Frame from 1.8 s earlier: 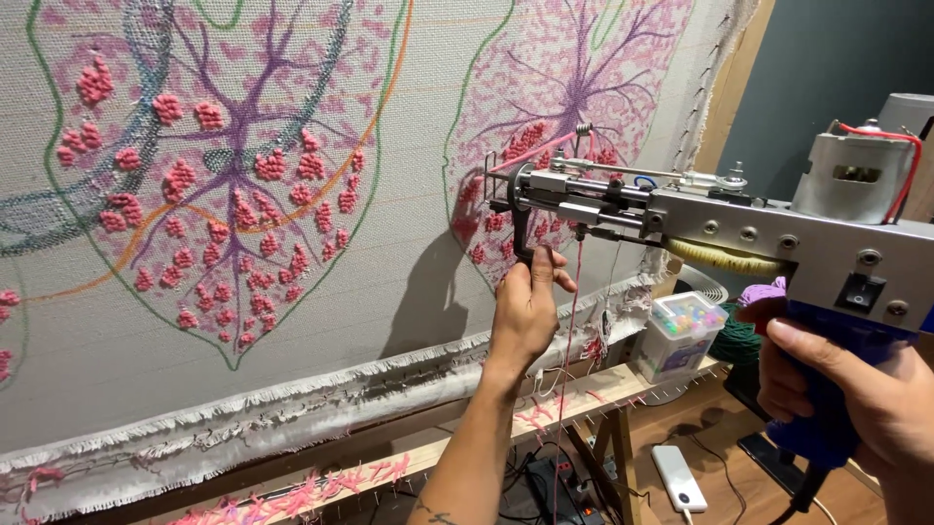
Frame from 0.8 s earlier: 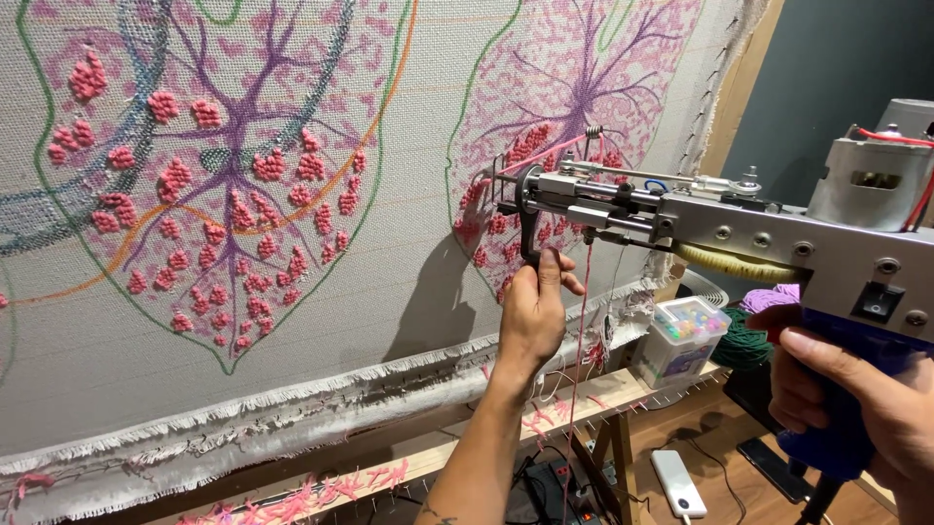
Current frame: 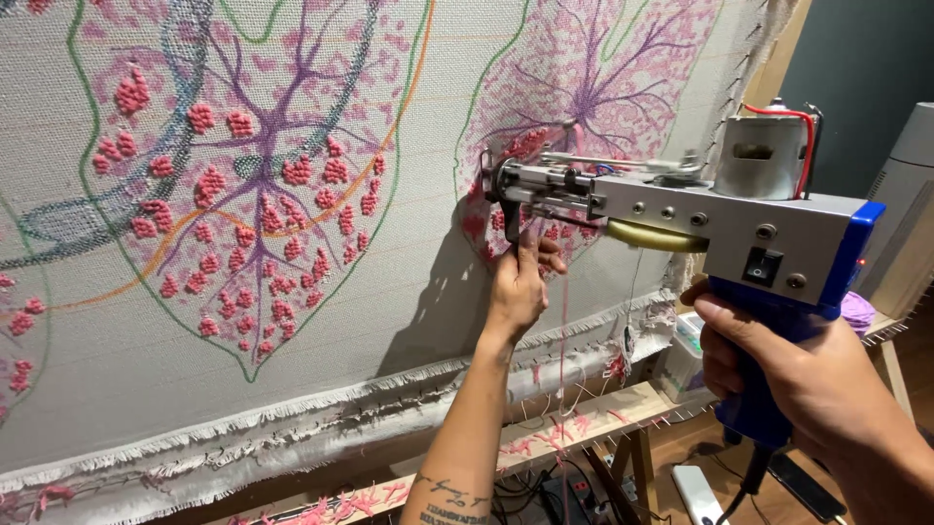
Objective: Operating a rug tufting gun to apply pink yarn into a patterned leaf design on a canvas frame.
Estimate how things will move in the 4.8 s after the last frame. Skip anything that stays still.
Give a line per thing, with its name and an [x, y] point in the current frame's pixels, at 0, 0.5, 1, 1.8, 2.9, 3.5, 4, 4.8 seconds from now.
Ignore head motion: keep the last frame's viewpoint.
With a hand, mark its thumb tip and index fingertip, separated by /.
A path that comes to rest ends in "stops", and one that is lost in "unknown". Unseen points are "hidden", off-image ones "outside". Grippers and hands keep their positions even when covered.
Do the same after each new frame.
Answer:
blue and silver tufting gun: [715, 229] [755, 222] [850, 242] [797, 245] [692, 231] [814, 247] [830, 259] [722, 249]
left hand: [525, 234]/[555, 253] [553, 248]/[575, 240] [614, 289]/[621, 294] [596, 300]/[596, 308] [567, 260]/[561, 263] [590, 281]/[613, 277] [619, 310]/[618, 315] [583, 274]/[586, 274]
right hand: [707, 310]/[705, 314] [749, 305]/[740, 312] [854, 331]/[854, 383] [793, 334]/[766, 331] [679, 308]/[689, 323] [811, 337]/[833, 389] [832, 355]/[793, 350] [723, 340]/[713, 335]

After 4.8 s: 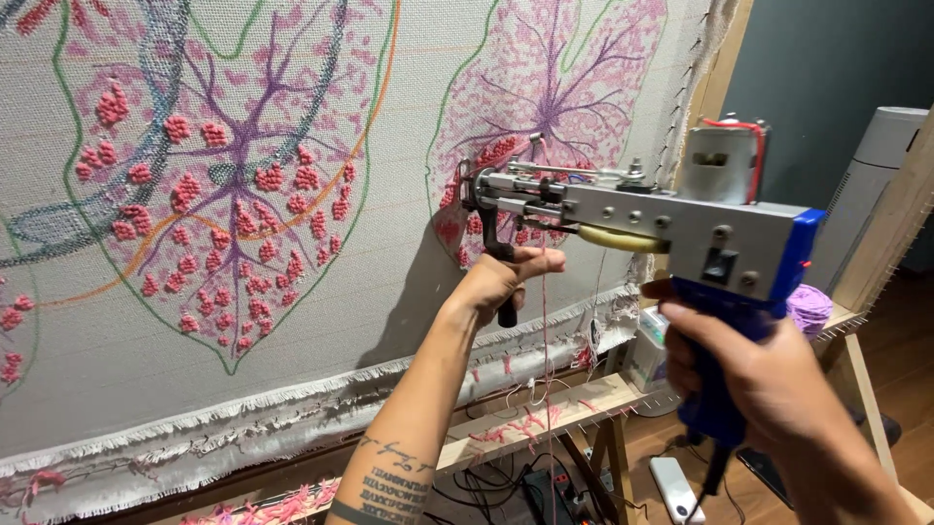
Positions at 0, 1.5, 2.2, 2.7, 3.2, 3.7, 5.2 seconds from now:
blue and silver tufting gun: [677, 232] [816, 262] [838, 270] [820, 268] [807, 268] [805, 268] [765, 285]
left hand: [556, 260]/[560, 262] [601, 259]/[611, 263] [480, 195]/[475, 184] [485, 202]/[469, 201] [488, 206]/[480, 203] [479, 206]/[470, 198] [586, 292]/[603, 281]
right hand: [674, 312]/[667, 309] [797, 342]/[779, 362] [827, 353]/[784, 347] [809, 350]/[757, 334] [797, 347]/[754, 350] [796, 350]/[750, 345] [763, 359]/[723, 349]

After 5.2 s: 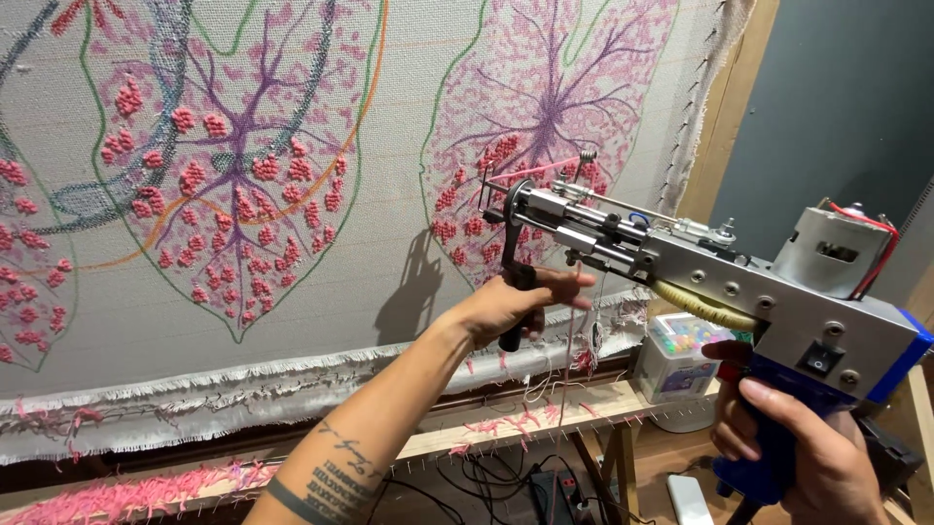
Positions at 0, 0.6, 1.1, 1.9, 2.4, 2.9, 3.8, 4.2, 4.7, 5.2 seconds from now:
blue and silver tufting gun: [762, 303] [735, 281] [703, 253] [606, 215] [620, 194] [740, 215] [772, 244] [739, 240] [681, 223] [617, 215]
left hand: [564, 293]/[589, 284] [551, 268]/[565, 269] [530, 252]/[546, 259] [509, 218]/[524, 220] [508, 209]/[525, 210] [536, 244]/[557, 249] [551, 264]/[573, 264] [545, 270]/[558, 275] [535, 258]/[540, 268] [529, 234]/[532, 243]
right hand: [754, 383]/[717, 367] [729, 368]/[711, 363] [698, 341]/[698, 351] [598, 299]/[591, 290] [599, 279]/[593, 273] [746, 315]/[723, 309] [766, 353]/[724, 334] [734, 344]/[702, 325] [677, 327]/[688, 344] [602, 311]/[601, 304]

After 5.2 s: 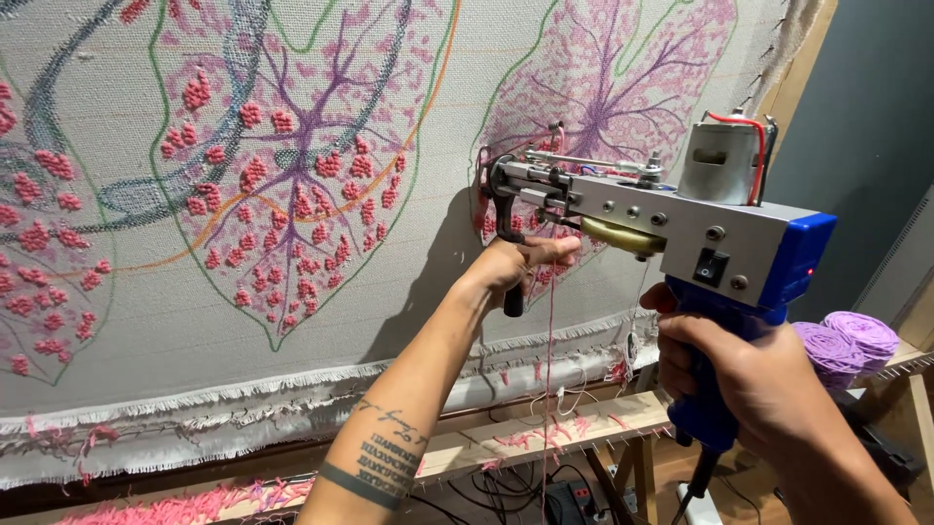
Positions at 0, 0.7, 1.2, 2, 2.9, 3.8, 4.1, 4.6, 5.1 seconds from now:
blue and silver tufting gun: [671, 229] [713, 220] [805, 243] [789, 252] [672, 237] [833, 258] [853, 279] [793, 291] [818, 302]
left hand: [572, 246]/[571, 255] [570, 238]/[583, 239] [611, 257]/[625, 263] [607, 274]/[618, 286] [571, 236]/[578, 243] [607, 270]/[634, 271] [611, 253]/[601, 257] [513, 190]/[508, 180] [552, 235]/[531, 224]
right hand: [672, 321]/[665, 315] [706, 314]/[692, 308] [804, 354]/[794, 374] [799, 356]/[765, 343] [666, 321]/[653, 315] [825, 361]/[780, 336] [824, 374]/[769, 340] [788, 377]/[747, 346] [813, 394]/[778, 376]

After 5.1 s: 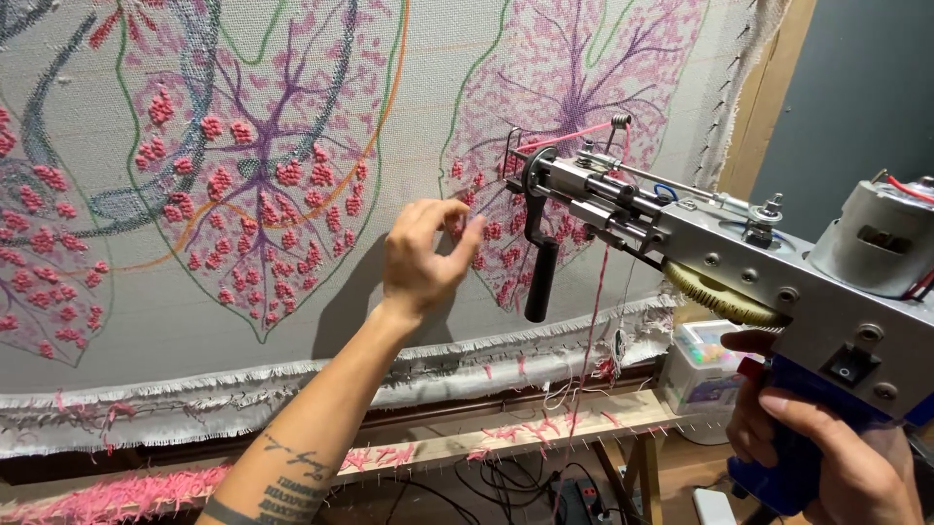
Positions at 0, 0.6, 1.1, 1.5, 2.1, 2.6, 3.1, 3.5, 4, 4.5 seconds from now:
blue and silver tufting gun: [788, 298] [729, 292] [705, 258] [695, 258] [636, 243] [633, 232] [662, 226] [757, 245] [749, 245] [688, 227]
left hand: [484, 228]/[467, 217] [574, 289]/[583, 289] [566, 279]/[572, 286] [559, 276]/[566, 280] [534, 253]/[531, 273] [526, 247]/[525, 272] [523, 248]/[540, 240] [551, 279]/[573, 284] [560, 299]/[571, 300] [548, 277]/[558, 280]
right hand: [773, 399]/[742, 377] [732, 398]/[723, 376] [712, 361]/[714, 356] [694, 361]/[698, 359] [617, 336]/[607, 327] [599, 320]/[590, 314] [637, 321]/[653, 339] [748, 367]/[722, 344] [747, 362]/[750, 388] [671, 339]/[662, 325]

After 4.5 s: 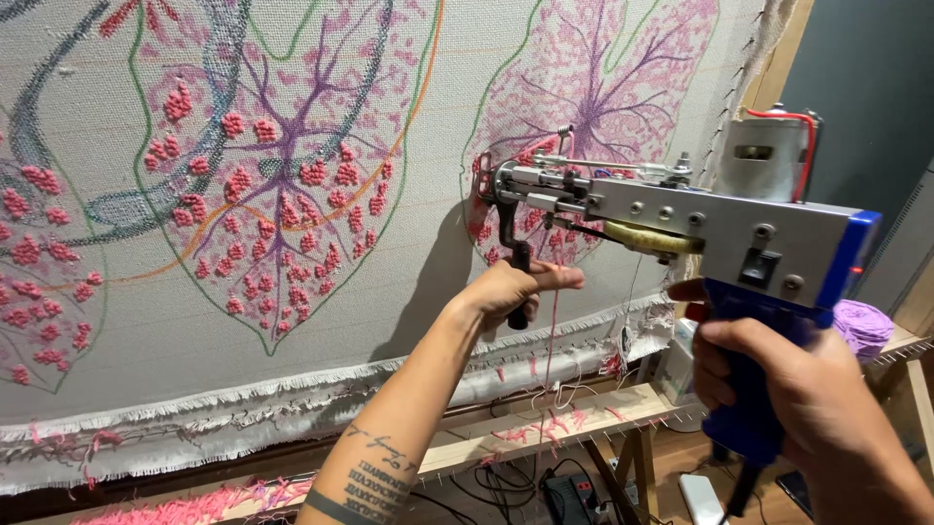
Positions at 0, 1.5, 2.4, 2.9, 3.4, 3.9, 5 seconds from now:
blue and silver tufting gun: [708, 227] [858, 269] [839, 269] [827, 286] [786, 310] [777, 301] [799, 292]
left hand: [572, 277]/[577, 281] [616, 285]/[631, 291] [479, 173]/[477, 165] [512, 196]/[503, 196] [612, 301]/[615, 295] [604, 299]/[607, 296] [610, 292]/[625, 290]
right hand: [709, 326]/[695, 315] [848, 381]/[799, 368] [815, 367]/[764, 333] [814, 380]/[756, 350] [780, 369]/[748, 358] [766, 364]/[734, 356] [788, 344]/[778, 346]

